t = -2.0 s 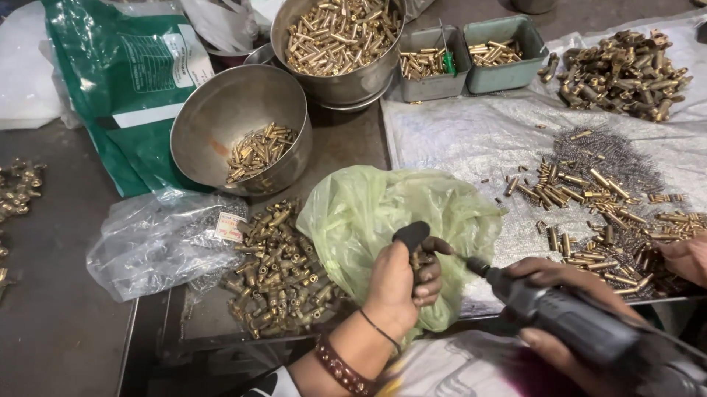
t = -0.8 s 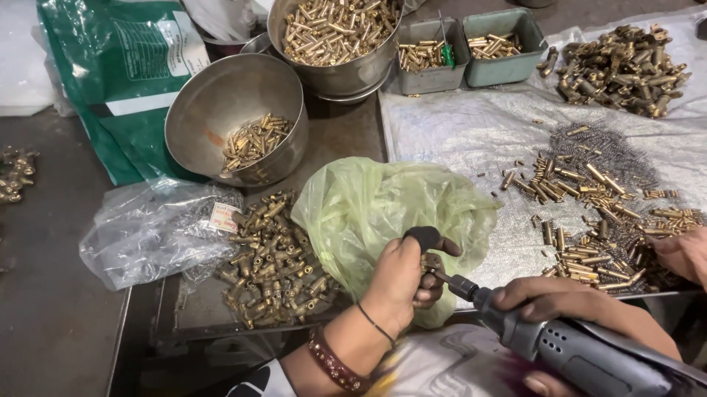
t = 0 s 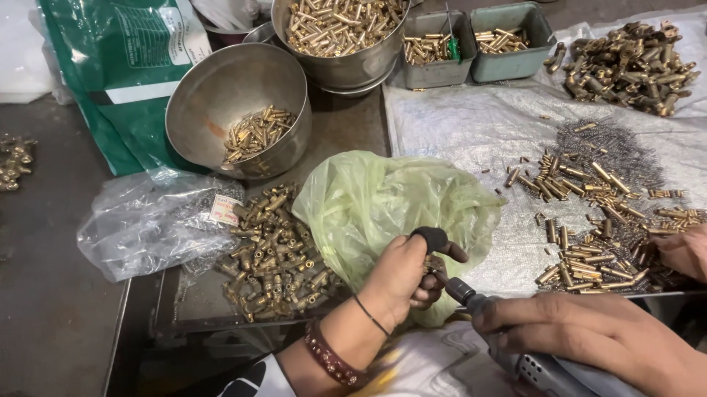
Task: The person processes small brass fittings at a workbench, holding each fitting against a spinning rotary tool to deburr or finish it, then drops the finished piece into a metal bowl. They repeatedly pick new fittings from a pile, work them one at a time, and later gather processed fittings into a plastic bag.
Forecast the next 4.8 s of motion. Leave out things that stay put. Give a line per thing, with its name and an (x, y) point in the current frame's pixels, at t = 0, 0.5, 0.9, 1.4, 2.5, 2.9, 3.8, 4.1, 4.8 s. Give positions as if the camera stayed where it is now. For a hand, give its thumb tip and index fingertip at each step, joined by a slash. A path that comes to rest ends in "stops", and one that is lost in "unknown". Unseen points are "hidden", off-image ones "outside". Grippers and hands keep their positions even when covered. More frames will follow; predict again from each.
grey pneumatic rotary tool: (552, 368) (552, 369) (561, 364) (593, 353) (603, 329) (604, 324) (594, 327) (617, 271) (592, 245)
brass valve fitting: (431, 269) (432, 271) (429, 268) (427, 261) (433, 259) (432, 258) (438, 272) (420, 255) (450, 272)
left hand: (436, 237)/(459, 259) (438, 241)/(460, 264) (434, 241)/(456, 263) (423, 224)/(447, 246) (423, 239)/(450, 245) (419, 237)/(448, 239) (436, 238)/(462, 255) (413, 217)/(440, 237) (442, 225)/(458, 263)
right hand: (542, 381)/(504, 344) (557, 377)/(505, 349) (523, 374)/(505, 339) (534, 360)/(544, 320) (542, 343)/(547, 288) (543, 340)/(552, 281) (537, 349)/(538, 290) (579, 284)/(563, 245) (463, 272)/(454, 261)

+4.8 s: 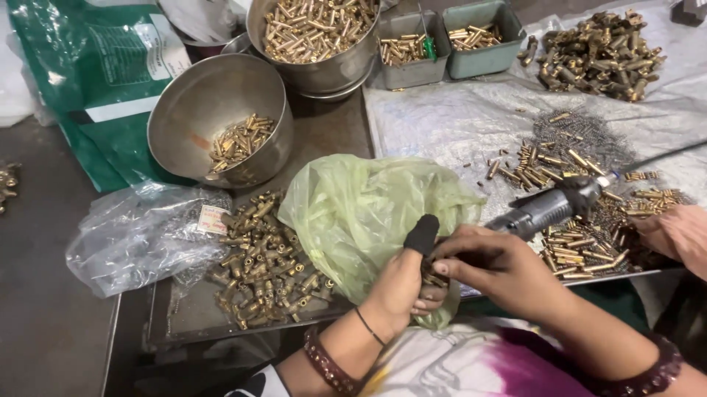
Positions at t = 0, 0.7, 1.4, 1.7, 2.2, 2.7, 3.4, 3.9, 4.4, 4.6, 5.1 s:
grey pneumatic rotary tool: (547, 207) (547, 207) (547, 207) (547, 207) (551, 220) (572, 254) (627, 300) (584, 336) (562, 360) (577, 359) (599, 319)
brass valve fitting: (433, 270) (449, 268) hidden hidden hidden hidden (422, 255) (419, 263) (426, 268) (427, 266) (406, 243)
peach cloth rag: (679, 235) (679, 235) outside outside (659, 322) (695, 297) hidden hidden hidden hidden hidden
left hand: (423, 225)/(441, 260) (440, 240)/(459, 261) (432, 257)/(438, 263) (420, 250)/(433, 265) (515, 259)/(513, 201) (519, 283)/(535, 232) (422, 218)/(460, 236) (417, 230)/(451, 235) (428, 234)/(457, 249) (427, 234)/(457, 247) (395, 205)/(427, 205)
right hand: (445, 270)/(436, 260) (471, 255)/(463, 253) (676, 252)/(674, 235) (693, 227)/(676, 214) outside (553, 273)/(555, 224) (607, 324)/(612, 260) (547, 353)/(563, 297) (561, 366)/(520, 334) (575, 358)/(530, 330) (543, 336)/(547, 285)

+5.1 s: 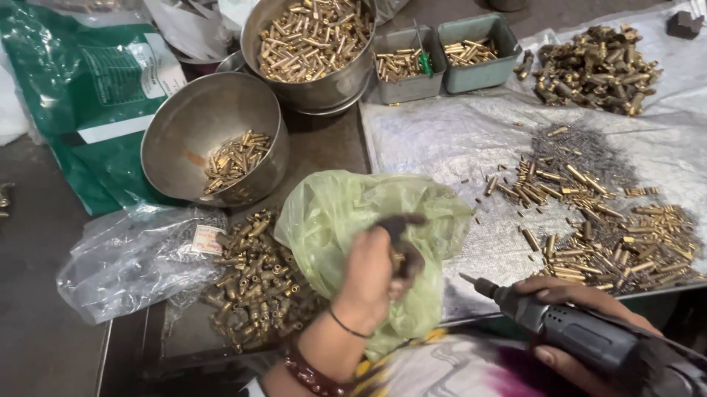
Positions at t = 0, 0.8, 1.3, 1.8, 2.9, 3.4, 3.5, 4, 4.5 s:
grey pneumatic rotary tool: (591, 336) (565, 329) (569, 319) (584, 320) (591, 320) (605, 323) (615, 321) (621, 332) (606, 266)
light green plastic bag: (370, 243) (370, 243) (370, 243) (376, 246) (395, 240) (444, 258) (438, 258) (432, 258) (443, 272)
left hand: (387, 222)/(419, 221) (226, 168)/(242, 176) (303, 258)/(293, 259) (368, 295)/(373, 279) (439, 300)/(473, 227) (505, 328)/(540, 253) (500, 326)/(531, 256) (516, 323)/(529, 304) (426, 256)/(437, 217)
right hand: (537, 353)/(540, 302) (544, 338)/(533, 301) (539, 331)/(537, 293) (540, 334)/(539, 292) (543, 334)/(541, 290) (565, 342)/(562, 295) (584, 330)/(585, 285) (580, 346)/(593, 295) (560, 273)/(581, 237)

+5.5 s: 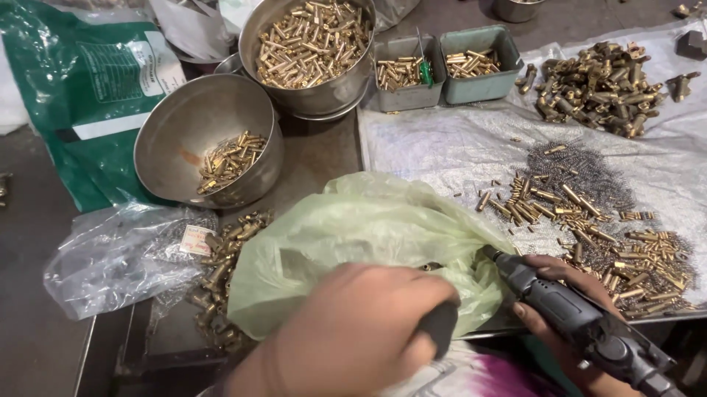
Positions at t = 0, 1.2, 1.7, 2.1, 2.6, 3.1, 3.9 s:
grey pneumatic rotary tool: (569, 311) (571, 312) (569, 312) (590, 321) (560, 289) (565, 301) (515, 342)
brass valve fitting: hidden (381, 232) (434, 257) (417, 249) stops
left hand: (424, 336)/(437, 308) (385, 243)/(401, 216) (439, 232)/(448, 253) (418, 222)/(433, 245) (419, 232)/(447, 250) (424, 221)/(428, 246) (418, 230)/(423, 247)
right hand: (519, 312)/(543, 275) (516, 313)/(538, 274) (520, 311)/(543, 275) (538, 335)/(550, 283) (531, 300)/(527, 262) (526, 312)/(532, 268) (473, 347)/(482, 307)

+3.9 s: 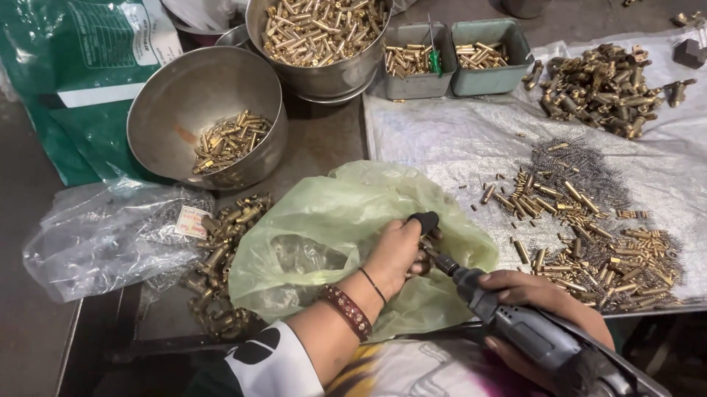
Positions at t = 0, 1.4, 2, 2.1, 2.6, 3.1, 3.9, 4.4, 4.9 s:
grey pneumatic rotary tool: (536, 334) (531, 329) (565, 326) (555, 321) (550, 308) (541, 308) (546, 307) (548, 308) (553, 306)
brass valve fitting: (426, 243) (428, 245) (419, 239) (420, 245) (395, 266) hidden hidden hidden hidden
left hand: (429, 219)/(433, 236) (432, 221)/(438, 239) (421, 206)/(428, 226) (419, 211)/(428, 225) (391, 241)/(406, 239) (132, 73)/(138, 53) (209, 126)/(191, 111) (213, 116)/(208, 128) (202, 130)/(196, 141)
right hand: (490, 338)/(503, 299) (484, 330)/(496, 289) (520, 328)/(531, 287) (510, 320)/(523, 285) (516, 314)/(527, 285) (516, 315)/(525, 285) (522, 315)/(531, 283) stops

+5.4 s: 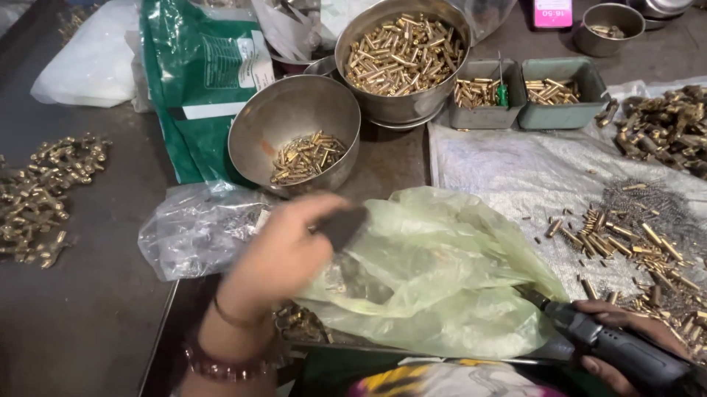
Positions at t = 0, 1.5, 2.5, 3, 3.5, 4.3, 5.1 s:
grey pneumatic rotary tool: (624, 352) (669, 355) (625, 350) (621, 342) (618, 343) (623, 344) (620, 333)
light green plastic bag: (433, 273) (418, 260) (405, 266) (416, 243) (412, 244) (414, 240) (390, 294)
left hand: (343, 234)/(362, 221) (493, 316)/(526, 242) (441, 317)/(443, 279) (461, 198)/(453, 203) (468, 228)/(465, 215) (496, 241)/(488, 222) (374, 370)/(378, 354)
right hand: (584, 355)/(603, 317) (598, 353)/(620, 312) (566, 347)/(583, 313) (573, 345)/(585, 309) (572, 347)/(585, 309) (570, 346)/(582, 308) (578, 337)/(590, 306)

